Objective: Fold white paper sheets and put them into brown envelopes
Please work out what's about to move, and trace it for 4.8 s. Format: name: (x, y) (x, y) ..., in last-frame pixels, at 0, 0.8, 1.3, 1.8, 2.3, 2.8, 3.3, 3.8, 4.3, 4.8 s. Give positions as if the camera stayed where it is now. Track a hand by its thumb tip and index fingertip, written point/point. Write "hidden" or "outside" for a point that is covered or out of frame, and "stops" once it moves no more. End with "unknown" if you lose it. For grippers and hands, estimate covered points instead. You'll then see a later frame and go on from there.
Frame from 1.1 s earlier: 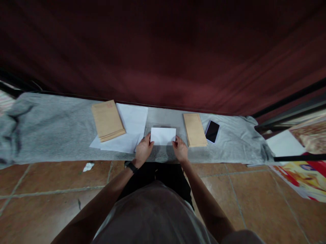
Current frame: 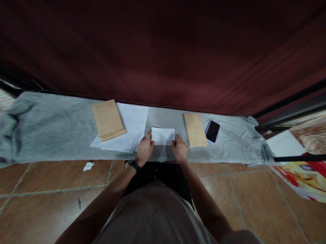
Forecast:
left hand: (152, 142)/(150, 133) (152, 142)/(151, 133) (165, 152)/(163, 140) (165, 151)/(162, 140) (165, 144)/(166, 135) (162, 144)/(165, 134) (160, 139)/(158, 129) (158, 139)/(158, 129) (159, 138)/(157, 128) (164, 141)/(163, 132)
right hand: (174, 142)/(175, 136) (160, 148)/(159, 140) (164, 149)/(164, 140) (170, 148)/(172, 139) (170, 148)/(171, 139) (161, 140)/(162, 132) (167, 139)/(169, 130) (161, 140)/(162, 132) (169, 138)/(171, 130) (169, 139)/(171, 130)

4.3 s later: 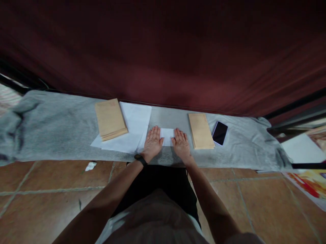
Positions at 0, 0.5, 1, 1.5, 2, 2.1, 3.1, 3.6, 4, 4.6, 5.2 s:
folded white paper sheet: (167, 137) (169, 137) (168, 137) (166, 135) (167, 137) (167, 137) (169, 137) (167, 135) (168, 137) (168, 137) (166, 124)
left hand: (162, 139)/(160, 128) (167, 142)/(166, 132) (166, 143)/(164, 132) (164, 143)/(164, 132) (162, 143)/(159, 132) (164, 144)/(162, 134) (166, 144)/(166, 134) (164, 143)/(165, 133) (165, 141)/(161, 130) (164, 140)/(160, 129) (151, 136)/(145, 126)
right hand: (173, 139)/(175, 131) (173, 140)/(175, 131) (174, 140)/(176, 131) (167, 145)/(167, 136) (172, 147)/(175, 137) (172, 147)/(175, 137) (174, 147)/(177, 138) (168, 143)/(170, 134) (174, 140)/(176, 131) (173, 133)/(173, 128) (176, 128)/(174, 126)

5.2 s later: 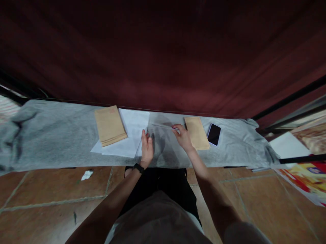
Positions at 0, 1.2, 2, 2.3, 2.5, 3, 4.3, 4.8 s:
folded white paper sheet: (165, 127) (169, 143) (169, 143) stops
left hand: (150, 140)/(144, 131) (169, 149)/(170, 140) (168, 150)/(169, 140) (164, 147)/(162, 137) (162, 146)/(159, 137) (161, 147)/(158, 137) (167, 153)/(169, 144) (167, 153)/(167, 143)
right hand: (174, 131)/(172, 129) (174, 156)/(168, 151) (171, 149)/(171, 141) (171, 149)/(173, 140) (174, 148)/(175, 140) (166, 153)/(168, 143) (173, 152)/(174, 143) (172, 142)/(170, 136)

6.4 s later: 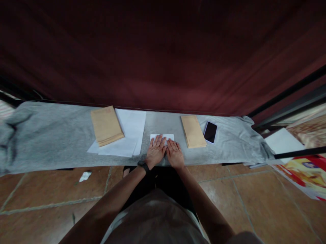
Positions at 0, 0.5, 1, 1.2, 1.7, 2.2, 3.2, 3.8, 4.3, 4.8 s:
left hand: (165, 147)/(166, 139) (163, 149)/(163, 139) (161, 147)/(160, 137) (160, 146)/(157, 136) (159, 146)/(156, 137) (161, 149)/(159, 139) (163, 151)/(164, 141) (166, 149)/(166, 139) (162, 149)/(166, 139) (157, 144)/(155, 135)
right hand: (168, 150)/(166, 142) (166, 147)/(164, 139) (167, 146)/(168, 137) (167, 146)/(170, 137) (167, 146)/(170, 137) (168, 145)/(170, 137) (168, 151)/(171, 141) (170, 153)/(173, 143) (162, 147)/(163, 138) (167, 144)/(170, 135)

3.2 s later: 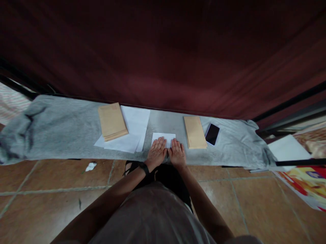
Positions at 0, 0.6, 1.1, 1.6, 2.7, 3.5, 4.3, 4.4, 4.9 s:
folded white paper sheet: (166, 140) (166, 141) (164, 138) (164, 141) (165, 148) (165, 148) (165, 148) (164, 148) (168, 149)
brown envelope: (113, 120) (113, 120) (113, 120) (113, 120) (113, 120) (111, 120) (104, 118) (104, 119) (134, 134)
left hand: (164, 150)/(165, 140) (167, 148)/(168, 138) (163, 148)/(167, 138) (159, 142)/(158, 133) (157, 144)/(157, 143) (112, 136)/(112, 132) (108, 134)/(110, 131) (109, 133)/(110, 131) (138, 150)/(140, 148)
right hand: (169, 150)/(172, 141) (171, 152)/(174, 143) (163, 145)/(165, 137) (169, 143)/(172, 135) (172, 145)/(175, 137) (175, 144)/(175, 144) (176, 145)/(175, 143) (176, 145)/(177, 140) (143, 147)/(141, 144)

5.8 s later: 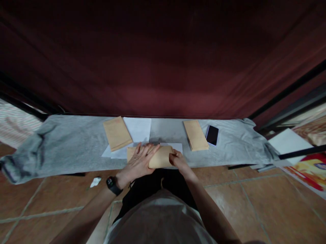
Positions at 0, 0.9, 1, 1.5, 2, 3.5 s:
brown envelope: (151, 157) (144, 162) (143, 161) (141, 163) (140, 163) (158, 155)
left hand: (153, 167)/(159, 146) (149, 170)/(148, 151) (148, 169)/(145, 150) (147, 169)/(143, 150) (147, 169)/(145, 151) (155, 162)/(165, 146)
right hand: (167, 156)/(165, 156) (177, 152)/(182, 146) (177, 153)/(185, 145) (178, 153)/(180, 150) (181, 152)/(180, 153) (176, 156)/(176, 150)

